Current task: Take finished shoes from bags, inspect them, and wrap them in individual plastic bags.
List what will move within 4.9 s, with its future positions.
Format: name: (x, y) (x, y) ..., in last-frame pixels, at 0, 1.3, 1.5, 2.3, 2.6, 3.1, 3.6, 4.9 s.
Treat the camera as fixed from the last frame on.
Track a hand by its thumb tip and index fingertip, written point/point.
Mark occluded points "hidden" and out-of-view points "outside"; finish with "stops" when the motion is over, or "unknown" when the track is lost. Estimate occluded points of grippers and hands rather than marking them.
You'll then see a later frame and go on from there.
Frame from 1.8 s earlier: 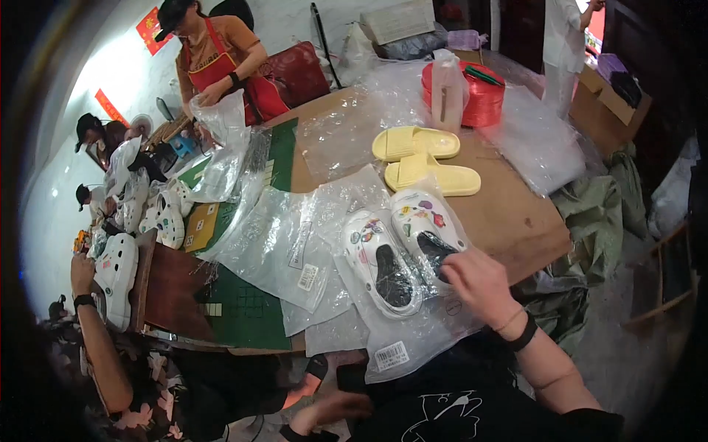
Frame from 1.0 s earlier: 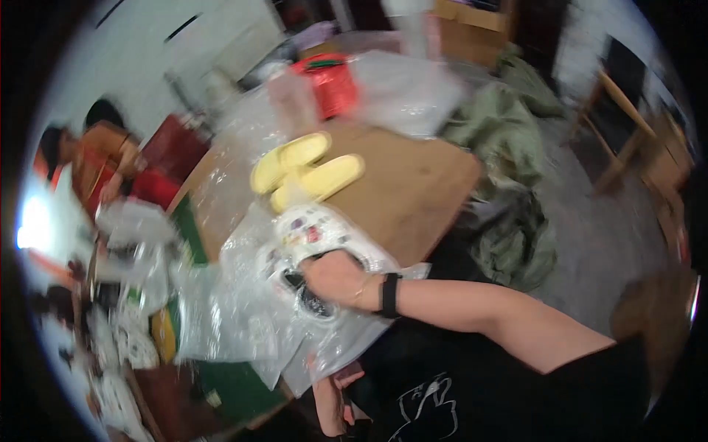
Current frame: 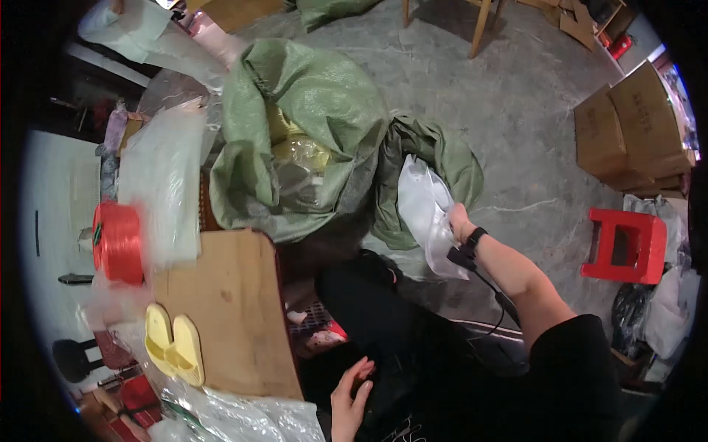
bagged pair of white clogs with charms: (428, 210) (410, 207) stops
pair of yellow slides: (174, 345) (174, 345) (174, 345) (175, 343) (205, 308) (228, 304) (228, 312) (244, 362)
clear plastic bag: (163, 378) (163, 378) (163, 378) (163, 378) (163, 378) (166, 373) (172, 376) (243, 394)
crinkled clear plastic bags: (159, 375) (159, 375) (159, 375) (159, 375) (159, 375) (162, 369) (168, 374) (250, 402)
left hand: (370, 381)/(367, 359) (309, 434)/(292, 425) (307, 422)/(284, 420) (314, 414)/(290, 413) (314, 418)/(289, 417) (189, 358)/(161, 359) (163, 360)/(155, 358) (327, 388)/(294, 381)
right hand: (444, 200)/(437, 204) (233, 310)/(231, 310) (200, 344)/(196, 340) (164, 337)/(160, 331) (200, 300)/(190, 292) (233, 303)/(215, 298) (236, 315)/(216, 309) (240, 359)/(227, 361)

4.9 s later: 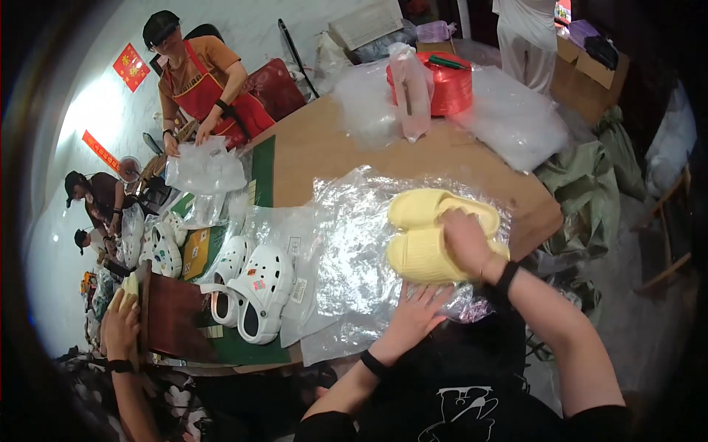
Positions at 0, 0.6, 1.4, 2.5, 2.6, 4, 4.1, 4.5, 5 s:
pair of yellow slides: (442, 235) (404, 210) (500, 230) (481, 261) (478, 260) (413, 229) (413, 229) (423, 240) (411, 262)
clear plastic bag: (404, 243) (410, 256) (435, 251) (418, 252) (420, 251) (426, 254) (429, 251) (426, 251) (411, 269)
crinkled clear plastic bags: (387, 252) (413, 266) (439, 262) (418, 259) (419, 258) (327, 312) stops
left hand: (444, 317)/(448, 285) (396, 306)/(393, 280) (391, 308)/(388, 279) (448, 278)/(450, 250) (452, 279)/(455, 251) (454, 315)/(466, 282) (459, 310)/(468, 279) (406, 299)/(419, 284) (362, 309)/(381, 295)
right hand: (448, 231)/(439, 220) (411, 213)/(405, 200) (507, 232)/(501, 220) (490, 260)/(486, 248) (485, 261)/(481, 249) (525, 229)/(528, 199) (521, 226)/(521, 202) (538, 223)/(527, 206) (489, 305)/(486, 270)

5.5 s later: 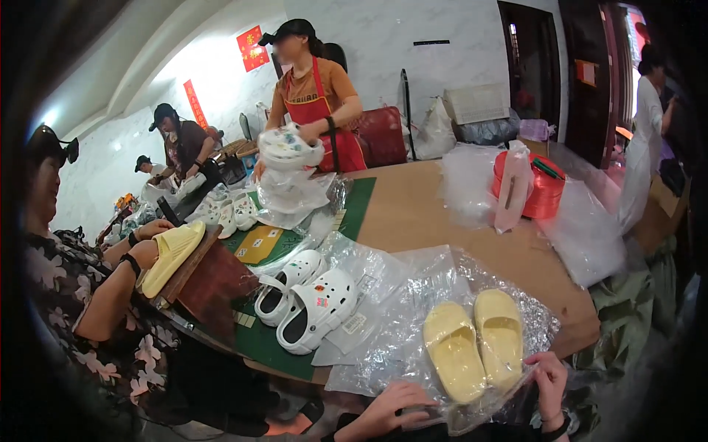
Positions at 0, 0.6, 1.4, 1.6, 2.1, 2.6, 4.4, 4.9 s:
pair of yellow slides: (476, 345) (471, 355) (478, 344) (479, 341) (469, 332) (463, 328) (588, 294) hidden
clear plastic bag: (479, 354) (479, 353) (481, 341) (481, 338) (471, 328) (475, 329) (591, 298) hidden
large green woven sack: (619, 320) (619, 320) (619, 320) (619, 320) (619, 320) (619, 320) (639, 312) (638, 294)
left hand: (423, 413)/(429, 395) (424, 400)/(429, 393) (432, 397)/(459, 387) (434, 396)/(457, 387) (439, 388)/(445, 368) (439, 398)/(440, 387) (614, 248)/(613, 253) (609, 282)/(610, 276)
right hand: (533, 371)/(530, 379) (542, 345)/(524, 344) (531, 355)/(512, 347) (531, 358)/(531, 352) (531, 395)/(514, 382) (500, 391)/(505, 364) (597, 306)/(607, 308) (592, 326)/(600, 317)

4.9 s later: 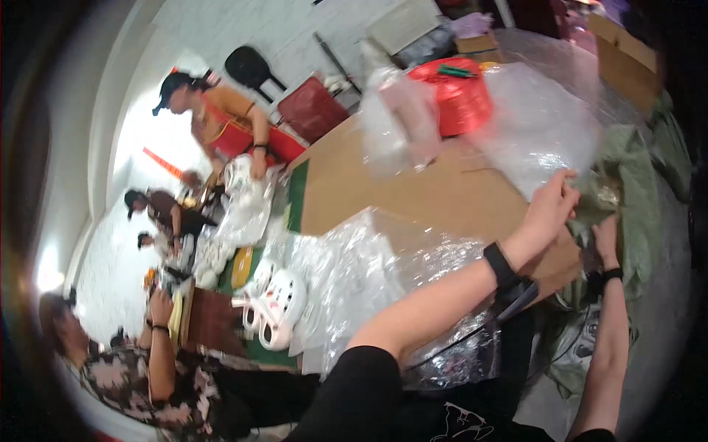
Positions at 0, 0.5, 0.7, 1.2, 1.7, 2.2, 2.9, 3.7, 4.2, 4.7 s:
crinkled clear plastic bags: (442, 304) (442, 304) (442, 304) (442, 304) (406, 296) (413, 288) (397, 300) stops
pair of white clogs with green and orange charms: (273, 304) (273, 304) (276, 301) (280, 302) (284, 298) (277, 301) (376, 291) (375, 285) (465, 297) (479, 302)
frosted plastic bag with barcode label: (312, 282) (312, 282) (312, 282) (312, 282) (312, 282) (312, 282) (312, 282) (282, 279) (311, 252) (350, 268)
large green woven sack: (619, 210) (597, 235) stops
left hand: (573, 193)/(574, 182) (269, 315)/(260, 307) (264, 310)/(247, 299) (267, 332)/(256, 323) (274, 309)/(264, 303) (264, 319)/(257, 313) (350, 307)/(344, 297) (284, 303)/(284, 297) (333, 296)/(334, 283) (379, 294)/(382, 289)
right hand: (595, 228)/(601, 214) (590, 313)/(592, 300) (515, 344)/(525, 317) (458, 340)/(454, 311) (460, 329)/(449, 305) (448, 311)/(447, 288) (397, 314)/(386, 299) (364, 287)/(375, 285) (474, 319)/(479, 311) (496, 321)/(489, 306)

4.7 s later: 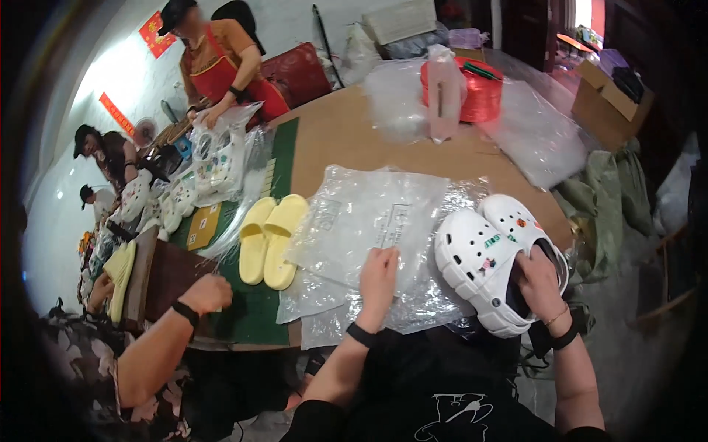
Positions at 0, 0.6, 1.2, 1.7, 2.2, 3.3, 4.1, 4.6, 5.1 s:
pair of white clogs with green and orange charms: (500, 262) (468, 261) (471, 263) (471, 259) (459, 270) (447, 268) (447, 246) (501, 253) (505, 264)
frosted plastic bag with barcode label: (365, 227) (357, 227) (356, 231) (363, 235) (353, 226) (386, 206) (395, 175) (471, 107) (473, 119)
left hand: (398, 255)/(398, 251) (376, 262)/(378, 263) (396, 251)/(393, 243) (391, 247)/(395, 244) (381, 241)/(384, 230) (421, 249)/(432, 228) (420, 296)/(415, 273) (423, 255)/(416, 228) (417, 239)/(412, 220)
right hand: (521, 275)/(517, 261) (491, 283)/(485, 270) (486, 284)/(478, 270) (482, 281)/(477, 270) (461, 304)/(462, 300) (441, 299)/(442, 294) (478, 272)/(479, 253) (478, 269)/(474, 244) (494, 312)/(492, 286)

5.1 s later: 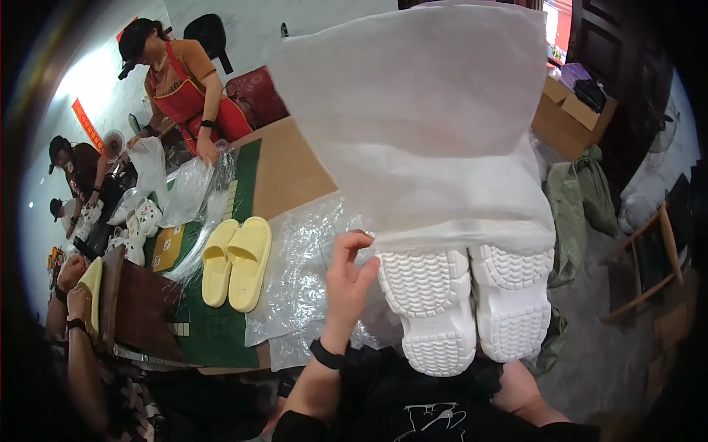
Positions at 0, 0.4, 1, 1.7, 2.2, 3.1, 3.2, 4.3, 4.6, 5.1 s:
pair of white clogs with green and orange charms: (465, 276) (461, 267) (389, 252) (384, 261) (384, 261) (384, 261) (384, 261) (384, 261) (376, 257) (389, 251)
frosted plastic bag with barcode label: (426, 138) (371, 172) (360, 200) (358, 195) (358, 195) (358, 195) (358, 195) (358, 195) (354, 207) (366, 207)
left hand: (373, 258)/(367, 240) (362, 294)/(358, 289) (382, 385)/(381, 370) (382, 392)/(384, 372) (457, 401)/(477, 384) (458, 402)/(472, 380) (458, 402)/(472, 380) (401, 372)/(410, 362) (333, 292)/(325, 279) (336, 274)/(330, 260)
right hand: (457, 322)/(452, 298) (418, 282)/(412, 254) (402, 261)/(392, 240) (463, 395)/(457, 374) outside/(503, 429) (498, 396)/(483, 386) (498, 397)/(482, 386) (503, 379)/(502, 373) (423, 311)/(423, 289) (398, 258)/(413, 254)

